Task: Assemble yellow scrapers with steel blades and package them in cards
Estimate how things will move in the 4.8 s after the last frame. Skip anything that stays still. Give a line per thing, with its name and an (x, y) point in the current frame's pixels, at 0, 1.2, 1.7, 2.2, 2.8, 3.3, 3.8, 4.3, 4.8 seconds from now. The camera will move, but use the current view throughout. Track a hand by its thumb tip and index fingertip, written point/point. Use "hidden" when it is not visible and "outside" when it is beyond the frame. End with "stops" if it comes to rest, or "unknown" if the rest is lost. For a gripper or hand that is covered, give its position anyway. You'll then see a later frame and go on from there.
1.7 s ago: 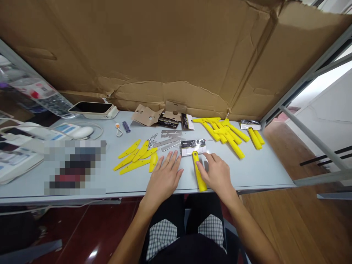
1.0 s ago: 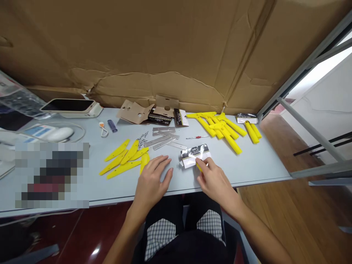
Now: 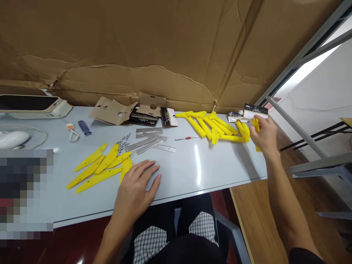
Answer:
yellow scraper packaged in a card: (256, 125) (243, 126) stops
yellow T-shaped scraper handle: (227, 137) (221, 140) (188, 169) (183, 164) stops
purple screwdriver handle: (85, 128) (85, 128) (85, 128) (89, 126) (94, 124) (169, 142) (154, 139) (159, 141) (160, 146)
screwdriver shaft with red collar: (187, 138) (187, 138) (187, 138) (187, 138) (185, 138) (184, 128) (182, 135) (184, 133) (173, 142)
folded brown cardboard card: (113, 111) (113, 111) (113, 111) (113, 111) (122, 113) (121, 122) stops
left hand: (159, 175)/(160, 167) (158, 175)/(161, 168) (159, 175)/(162, 168) (90, 136)/(95, 131) (107, 128)/(107, 123) (164, 148)/(171, 141) (162, 139)/(148, 136) (166, 142)/(149, 144) (166, 144)/(168, 144)
right hand: (253, 126)/(254, 116) (231, 144)/(229, 141) (187, 169)/(185, 161) (189, 147)/(188, 142) (191, 138)/(189, 141) (182, 124)/(188, 123) (179, 133)/(186, 132) (181, 131)/(189, 131) (170, 143)/(176, 143)

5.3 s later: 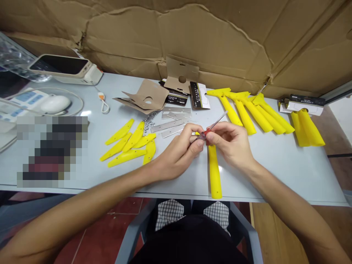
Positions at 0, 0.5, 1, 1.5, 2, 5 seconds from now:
purple screwdriver handle: (199, 138) (202, 146) (218, 141) (241, 125) (243, 132) hidden
screwdriver shaft with red collar: (210, 129) (208, 121) (215, 114) (232, 117) (230, 122) (230, 127)
folded brown cardboard card: (145, 97) (145, 97) (145, 97) (150, 94) (147, 88) hidden
left hand: (203, 139)/(203, 137) (209, 129)/(200, 136) (219, 119)/(203, 132) (142, 103)/(145, 100) (138, 105)/(152, 97) unknown
right hand: (205, 136)/(208, 132) (205, 135)/(207, 125) (211, 130)/(216, 118) (233, 124)/(232, 120) (233, 126)/(231, 125) (222, 144)/(214, 142)

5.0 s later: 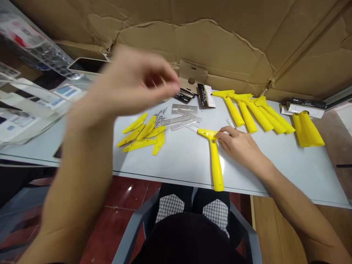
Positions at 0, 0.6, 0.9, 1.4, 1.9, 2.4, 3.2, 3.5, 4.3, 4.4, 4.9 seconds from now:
yellow T-shaped scraper handle: (216, 158) (216, 158) (216, 158) (216, 158) (216, 158) (216, 158) (216, 158) (209, 159) (220, 146) (221, 145) (218, 144)
steel scraper blade: hidden (183, 124) (183, 124) (191, 112) (194, 121) (189, 122) (193, 120) (192, 120) (196, 115) (202, 115) (202, 123)
right hand: (224, 139)/(217, 138) (222, 139)/(214, 131) (222, 139)/(213, 131) (217, 138)/(212, 130) (217, 139)/(211, 134) (253, 109)/(234, 109) (225, 129)/(221, 131) (205, 149)/(212, 136) (216, 145)/(218, 145) (216, 144)/(217, 143) (214, 147)/(215, 141)

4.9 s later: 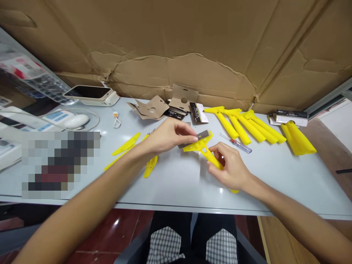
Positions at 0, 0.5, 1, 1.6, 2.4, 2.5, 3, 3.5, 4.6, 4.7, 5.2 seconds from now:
yellow T-shaped scraper handle: (212, 159) (210, 160) (211, 162) (214, 164) (213, 166) (212, 166) (212, 164) (214, 163) (212, 176) (213, 177) (220, 173)
steel scraper blade: (195, 139) (198, 138) (198, 139) (199, 140) (198, 143) (198, 144) (198, 143) (200, 142) (203, 145) (203, 146) (208, 145)
left hand: (199, 140)/(196, 139) (202, 141)/(201, 138) (203, 143)/(204, 143) (196, 145)/(200, 143) (193, 147)/(201, 147) (194, 147)/(200, 148) (195, 149)/(201, 146) (197, 145)/(198, 144) (200, 149)/(203, 152) (200, 151)/(204, 153) (207, 150)/(208, 150)
right hand: (209, 163)/(209, 156) (209, 163)/(209, 158) (211, 167)/(204, 138) (213, 166)/(204, 140) (210, 165)/(200, 146) (210, 166)/(200, 146) (210, 163)/(200, 145) (211, 162)/(201, 142) (216, 141)/(215, 139) (213, 141)/(209, 148) (215, 141)/(214, 151)

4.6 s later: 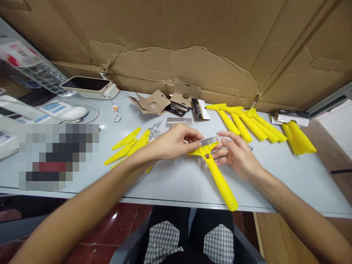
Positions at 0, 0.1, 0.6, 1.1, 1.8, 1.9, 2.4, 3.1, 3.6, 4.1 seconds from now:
yellow T-shaped scraper handle: (216, 172) (216, 174) (223, 170) (227, 169) (229, 168) (233, 169) (230, 168) (231, 166) (233, 166) (231, 164)
steel scraper blade: (206, 142) (205, 143) (210, 142) (214, 140) (216, 140) (220, 139) (217, 138) (218, 137) (222, 136) (226, 134)
yellow scraper cover plate: (150, 168) (150, 168) (150, 168) (150, 168) (150, 168) (150, 168) (151, 158) (169, 183) (217, 138) (224, 137)
left hand: (202, 146)/(205, 148) (203, 147)/(206, 150) (210, 146)/(210, 147) (206, 149)/(206, 145) (194, 128)/(195, 125) (177, 118)/(178, 115) (152, 164)/(150, 158) (147, 209)/(166, 200) (204, 134)/(211, 118) (221, 132)/(222, 132)
right hand: (219, 138)/(217, 136) (216, 138)/(211, 145) (218, 138)/(216, 148) (221, 137)/(221, 146) (224, 135)/(224, 145) (225, 135)/(225, 144) (224, 134)/(225, 143) (225, 134)/(225, 142) stops

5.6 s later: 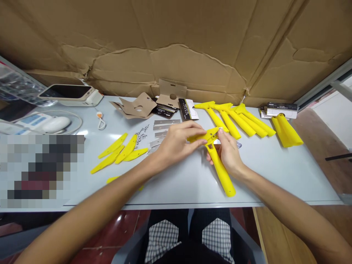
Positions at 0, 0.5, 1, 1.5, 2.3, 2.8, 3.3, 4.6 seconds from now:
yellow scraper cover plate: (205, 136) (209, 136) (210, 136) (207, 137) (212, 135) (212, 134) (215, 134) (209, 133)
left hand: (206, 139)/(208, 135) (208, 143)/(211, 140) (206, 144)/(213, 145) (208, 140)/(207, 135) (202, 129)/(204, 132) (201, 127)/(204, 132) (202, 127)/(205, 132) (206, 137)/(202, 138)
right hand: (217, 127)/(210, 137) (218, 127)/(211, 138) (218, 127)/(210, 139) (213, 131)/(211, 140) (213, 131)/(217, 136) (215, 131)/(218, 137) (217, 130)/(219, 135) (208, 137)/(208, 151)

